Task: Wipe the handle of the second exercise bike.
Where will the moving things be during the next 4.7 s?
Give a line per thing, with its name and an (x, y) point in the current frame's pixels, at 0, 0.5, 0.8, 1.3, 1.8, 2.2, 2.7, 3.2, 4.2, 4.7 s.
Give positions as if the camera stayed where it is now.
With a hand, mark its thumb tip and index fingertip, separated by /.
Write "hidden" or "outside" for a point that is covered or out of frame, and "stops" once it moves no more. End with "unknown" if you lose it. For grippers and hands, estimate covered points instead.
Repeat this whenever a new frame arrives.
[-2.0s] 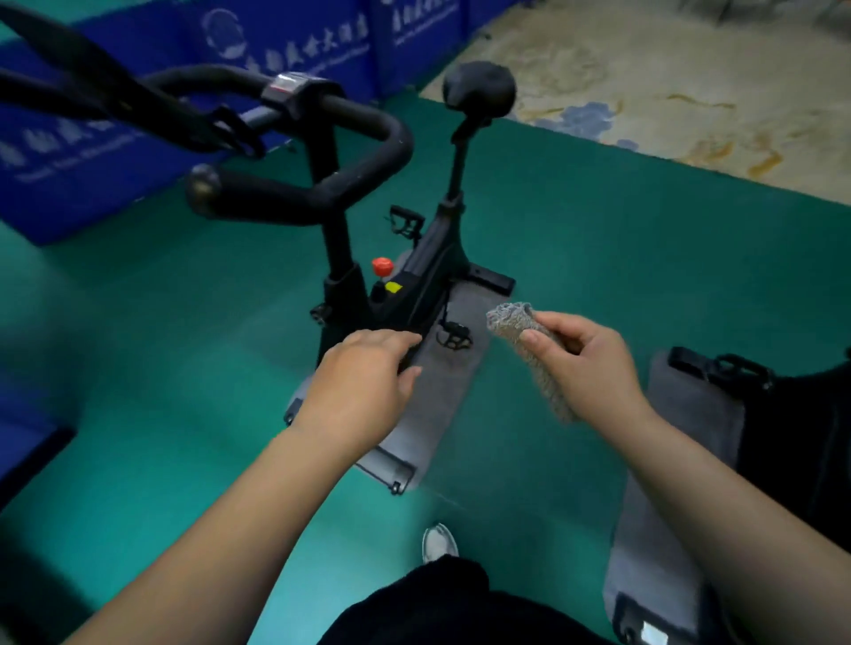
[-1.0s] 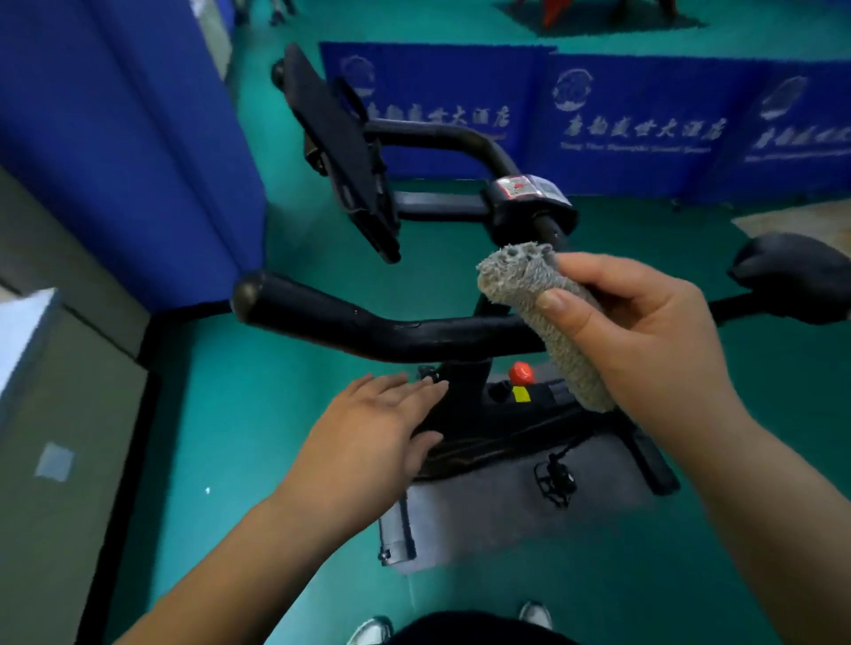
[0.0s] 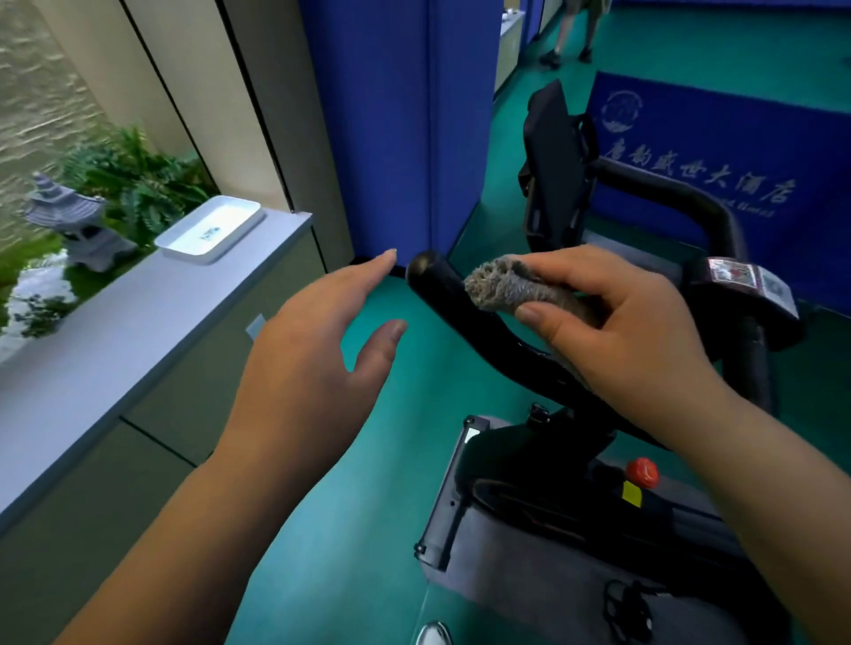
gray cleaning cloth: (525, 291) (489, 338) (456, 298) (460, 276) (498, 308) (461, 263) (470, 267) (436, 296) (571, 388) (591, 407)
left hand: (398, 323)/(390, 247) (415, 301)/(408, 247) (404, 301)/(406, 244) (416, 295)/(412, 242) (419, 289)/(411, 248) (414, 303)/(409, 254) (392, 313)/(405, 254) (368, 313)/(400, 257) (453, 333)/(481, 305) (452, 328)/(480, 296)
right hand: (516, 306)/(508, 259) (502, 345)/(482, 312) (473, 300)/(458, 268) (473, 290)/(464, 262) (491, 288)/(484, 296) (471, 269)/(441, 237) (471, 282)/(457, 237) (440, 311)/(431, 289) (595, 386)/(573, 358) (610, 402)/(584, 377)

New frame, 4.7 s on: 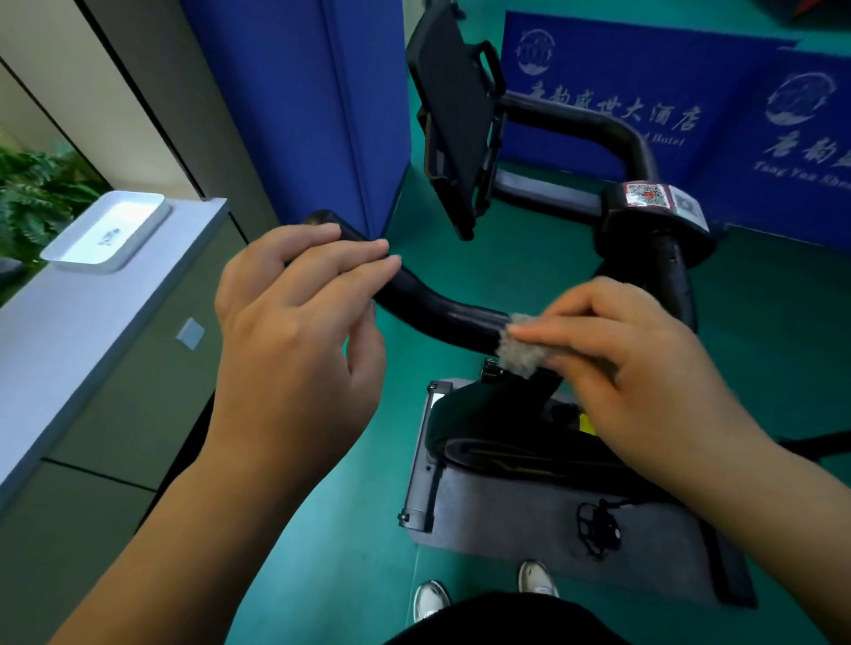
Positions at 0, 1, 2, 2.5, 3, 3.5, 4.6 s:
gray cleaning cloth: (523, 352) (545, 322) (498, 305) (547, 324) (607, 357) (679, 321) (698, 291)
left hand: (360, 294)/(386, 254) (370, 293)/(394, 267) (414, 326)/(429, 295) (472, 367)/(476, 322) (530, 385)/(501, 332) (603, 382)/(575, 340) (643, 353)/(621, 340)
right hand: (540, 344)/(511, 323) (479, 293)/(473, 301) (499, 315)/(470, 296) (552, 333)/(518, 319) (610, 361)/(579, 346) (685, 319)/(657, 303) (696, 296)/(679, 263)

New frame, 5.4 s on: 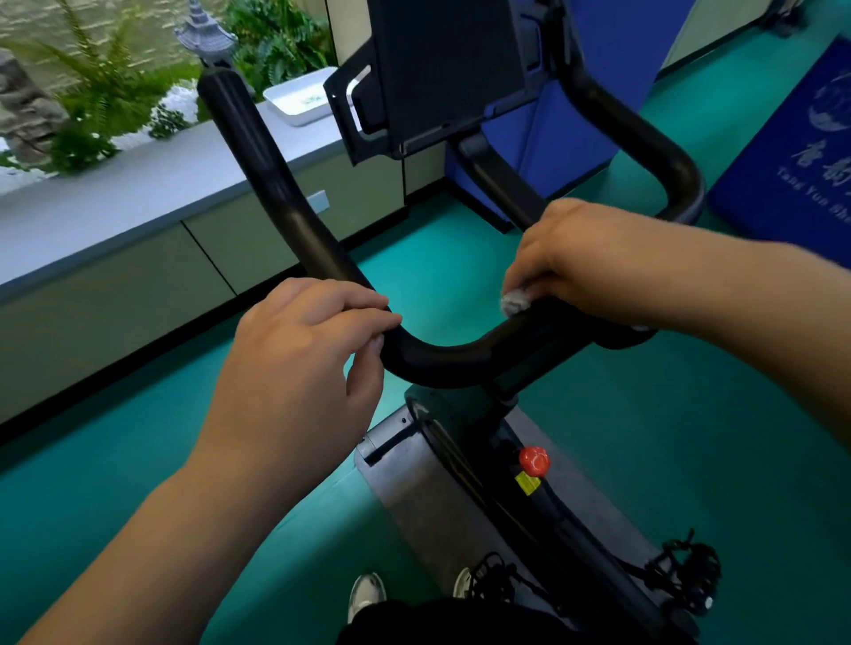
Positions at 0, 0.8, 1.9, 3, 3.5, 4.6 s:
gray cleaning cloth: (515, 302) (470, 328) (402, 293) (377, 270) (333, 217) (370, 282)
left hand: (373, 333)/(392, 320) (362, 331)/(388, 319) (279, 266)/(305, 237) (279, 285)/(299, 253) (278, 278)/(301, 253) (266, 264)/(297, 249)
right hand: (502, 299)/(484, 308) (468, 330)/(457, 333) (347, 244)/(352, 250) (330, 225)/(332, 220) (297, 171)/(289, 161) (331, 247)/(323, 222)

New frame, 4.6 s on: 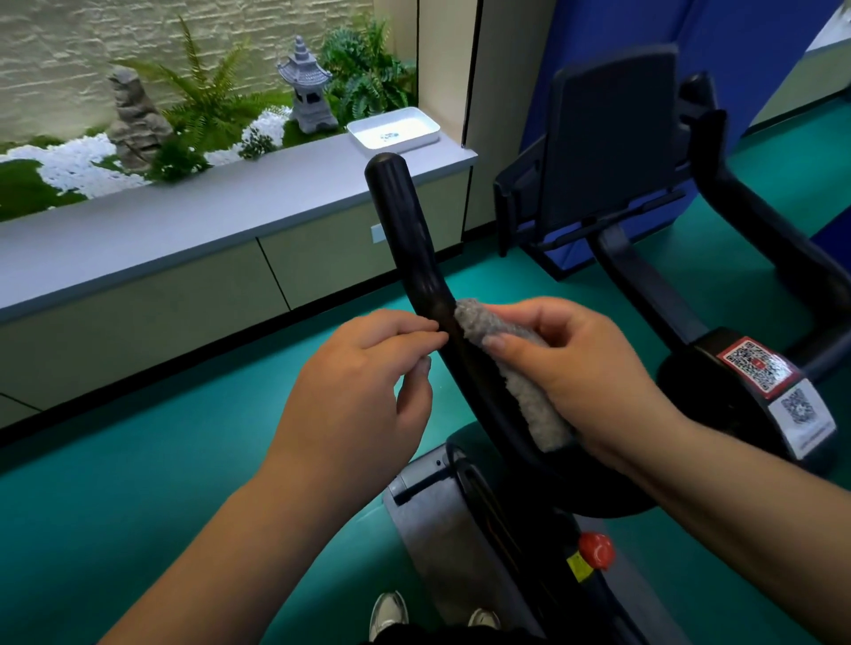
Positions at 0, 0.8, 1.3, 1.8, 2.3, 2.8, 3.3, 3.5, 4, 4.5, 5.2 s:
gray cleaning cloth: (519, 382) (557, 438) (723, 544) (682, 521) (631, 532) (659, 518) (636, 530) (665, 498) (646, 508) (570, 547) (534, 546)
left hand: (421, 353)/(443, 334) (465, 396)/(483, 367) (512, 411)/(523, 395) (516, 411)/(528, 395) (514, 414)/(528, 395) (514, 420)/(528, 395) (515, 425)/(526, 394) (516, 427)/(528, 394) (514, 427)/(527, 397) (512, 421)/(528, 394) (480, 409)/(513, 391)
right hand: (480, 338)/(477, 312) (554, 445)/(542, 424) (722, 492)/(746, 475) (708, 477)/(725, 479) (670, 486)/(670, 486) (692, 471)/(710, 491) (681, 489)/(711, 471) (709, 461)/(718, 456) (698, 468)/(715, 476) (625, 508)/(637, 519) (587, 514)/(605, 521)

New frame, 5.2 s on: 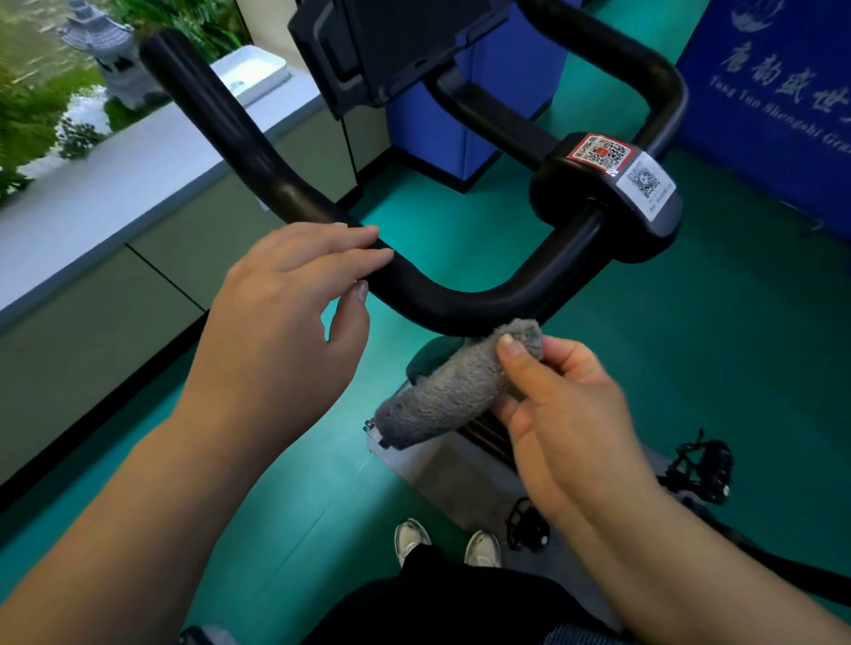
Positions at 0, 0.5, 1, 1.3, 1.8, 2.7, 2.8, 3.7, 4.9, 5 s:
gray cleaning cloth: (456, 386) (328, 364) (236, 232) (213, 260) (284, 223) (381, 262) (378, 255) (66, 489) hidden hidden
left hand: (354, 275)/(383, 248) (259, 197)/(291, 183) (178, 133)/(217, 124) (181, 129)/(214, 119) (192, 120)/(224, 118) (188, 118)/(225, 129) (189, 131)/(224, 136) outside unknown
right hand: (492, 340)/(508, 338) (380, 321)/(387, 314) (246, 201)/(261, 190) (255, 214)/(268, 206) (291, 180)/(305, 138) (384, 258)/(388, 231) (376, 251)/(379, 224) outside unknown

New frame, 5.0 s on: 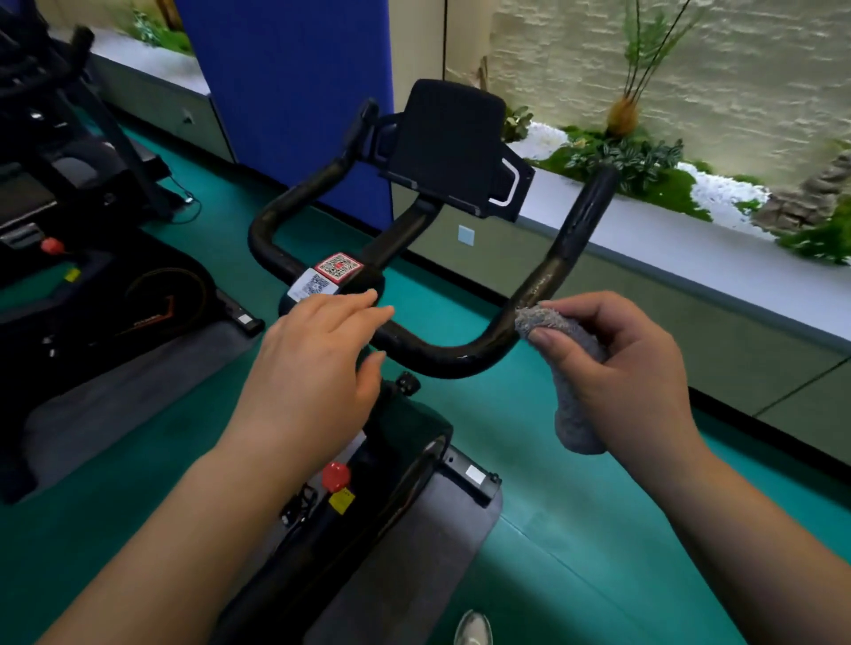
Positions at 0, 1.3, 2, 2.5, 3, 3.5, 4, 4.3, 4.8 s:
gray cleaning cloth: (565, 382) (387, 322) (370, 297) (403, 325) (383, 293) (369, 293) (352, 305) (336, 406) (359, 397)
left hand: (377, 357)/(386, 309) (311, 289)/(337, 272) (317, 297)/(343, 272) stops
right hand: (531, 333)/(541, 314) (393, 321)/(394, 315) (367, 297)/(366, 294) (377, 301)/(390, 317) (362, 294)/(366, 298) (363, 290)/(368, 292) (357, 316)/(363, 301) (336, 367)/(352, 354) (369, 356)/(385, 358)

